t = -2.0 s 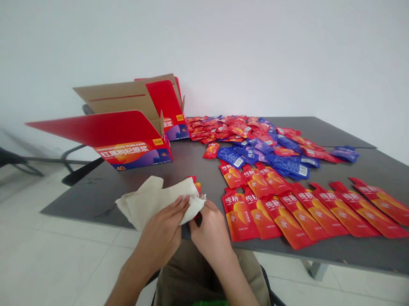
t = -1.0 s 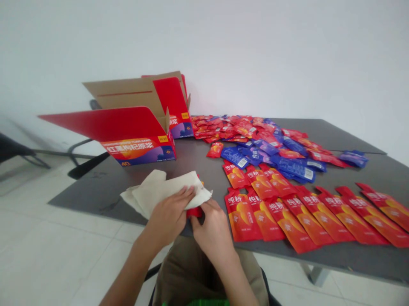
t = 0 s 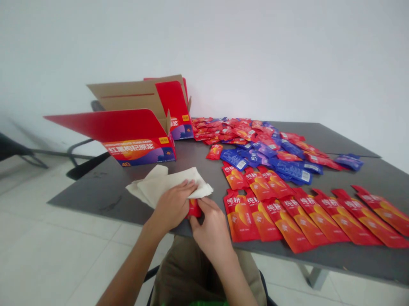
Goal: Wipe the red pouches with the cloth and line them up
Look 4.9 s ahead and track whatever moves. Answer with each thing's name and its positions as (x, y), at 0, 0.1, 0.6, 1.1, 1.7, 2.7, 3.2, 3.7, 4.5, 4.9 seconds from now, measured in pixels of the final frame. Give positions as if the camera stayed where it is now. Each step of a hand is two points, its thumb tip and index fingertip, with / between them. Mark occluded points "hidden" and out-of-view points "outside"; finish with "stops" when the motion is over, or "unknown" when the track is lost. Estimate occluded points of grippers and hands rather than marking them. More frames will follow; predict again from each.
white cloth: (166, 184) (166, 183) (166, 186) (166, 188) (160, 197) (162, 190) (165, 186) (166, 184) (159, 196) (158, 199)
left hand: (183, 202)/(197, 187) (183, 202)/(197, 187) (182, 205)/(197, 190) (181, 207)/(197, 191) (178, 213)/(194, 196) (181, 208)/(196, 191) (182, 204)/(196, 189) (183, 202)/(197, 188) (178, 213)/(195, 195) (177, 214)/(193, 196)

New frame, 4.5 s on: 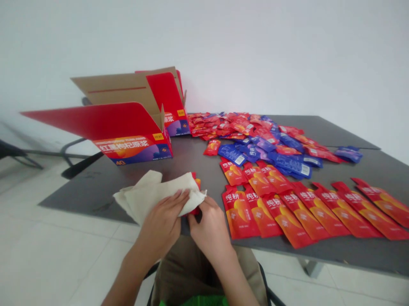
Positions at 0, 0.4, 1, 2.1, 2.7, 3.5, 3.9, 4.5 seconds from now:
white cloth: (156, 195) (155, 197) (159, 186) (163, 183) (156, 196) (163, 181) (160, 185) (164, 186)
left hand: (177, 212)/(193, 193) (175, 213)/(191, 194) (178, 202)/(192, 186) (181, 201)/(196, 186) (176, 212)/(192, 192) (182, 198)/(195, 183) (180, 202)/(193, 185) (178, 207)/(195, 190)

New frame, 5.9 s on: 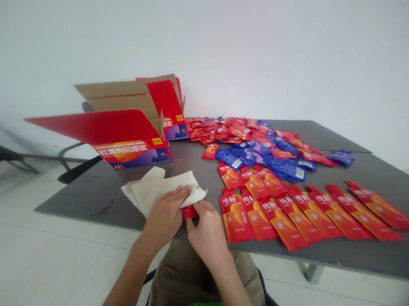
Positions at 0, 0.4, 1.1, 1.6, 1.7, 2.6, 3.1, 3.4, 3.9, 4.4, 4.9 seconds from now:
white cloth: (160, 189) (160, 186) (153, 199) (156, 194) (161, 185) (159, 187) (159, 186) (151, 203) (154, 198) (127, 187) (124, 187)
red pouch: (189, 204) (189, 204) (193, 201) (191, 202) (191, 203) (190, 203) (190, 202) (191, 202) (192, 201) (185, 199) (181, 188)
left hand: (176, 208)/(192, 191) (180, 203)/(193, 187) (173, 218)/(189, 198) (175, 211)/(190, 193) (179, 204)/(193, 188) (177, 203)/(192, 188) (178, 202)/(192, 187) (171, 219)/(189, 198) (174, 215)/(191, 196) (148, 199)/(162, 184) (145, 201)/(159, 184)
right hand: (192, 215)/(184, 203) (193, 215)/(184, 204) (192, 215)/(184, 202) (192, 216)/(184, 203) (192, 215)/(184, 203) (193, 215)/(185, 201) (193, 215)/(185, 202) (193, 215)/(184, 201) (193, 215)/(184, 204) (190, 218)/(192, 195) (175, 204)/(183, 185)

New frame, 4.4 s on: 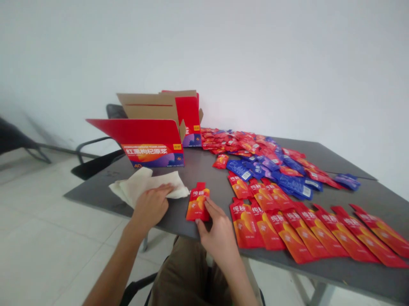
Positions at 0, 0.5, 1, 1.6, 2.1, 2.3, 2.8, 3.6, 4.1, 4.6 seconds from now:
white cloth: (146, 185) (143, 185) (143, 186) (150, 189) (178, 200) (179, 188) (177, 188) (177, 196) stops
red pouch: (198, 203) (194, 192) (212, 199) (201, 206) (204, 215) stops
left hand: (163, 199)/(175, 187) (160, 201)/(173, 186) (161, 200)/(174, 186) (166, 200)/(180, 187) (191, 217)/(207, 202) (194, 206)/(208, 194) (194, 205)/(206, 193) (190, 217)/(205, 201) (190, 216)/(206, 201) (190, 213)/(205, 198)
right hand: (201, 221)/(204, 200) (188, 207)/(196, 190) (211, 191)/(207, 194) (206, 219)/(206, 200) (205, 223)/(200, 210) (205, 222)/(203, 206) stops

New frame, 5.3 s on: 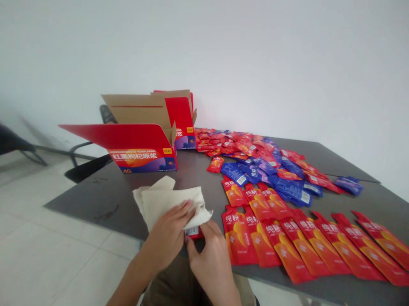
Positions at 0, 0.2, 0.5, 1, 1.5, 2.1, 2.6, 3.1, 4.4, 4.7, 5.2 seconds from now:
white cloth: (169, 204) (164, 213) (168, 208) (167, 212) (165, 215) (165, 209) (168, 207) (167, 208) (167, 214) (171, 196) (168, 198)
left hand: (179, 227)/(198, 209) (176, 237)/(198, 216) (178, 231)/(199, 212) (176, 234)/(199, 215) (175, 237)/(198, 216) (176, 233)/(197, 213) (178, 231)/(199, 211) (175, 235)/(197, 214) (175, 235)/(200, 216) (181, 220)/(198, 204) (180, 220)/(199, 205)

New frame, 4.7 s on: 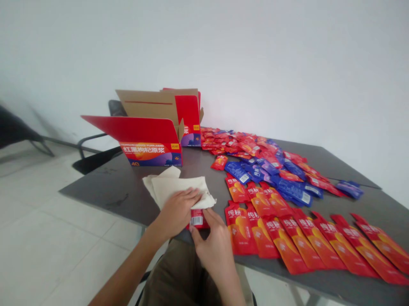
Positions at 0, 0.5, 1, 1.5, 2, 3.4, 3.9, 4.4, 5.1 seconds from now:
white cloth: (177, 190) (175, 191) (157, 188) (142, 186) stops
red pouch: (197, 213) (198, 214) (198, 210) (198, 208) (203, 192) (212, 195) (213, 203) (213, 206) (222, 219)
left hand: (186, 212)/(203, 198) (185, 212)/(203, 199) (169, 204)/(186, 191) (154, 202)/(168, 189) stops
right hand: (197, 227)/(197, 212) (197, 227)/(196, 211) (198, 227)/(201, 207) (185, 223)/(198, 199) (205, 207)/(205, 189) (205, 202)/(208, 191) (205, 211)/(211, 195) (211, 208)/(212, 192) (218, 171)/(221, 168)

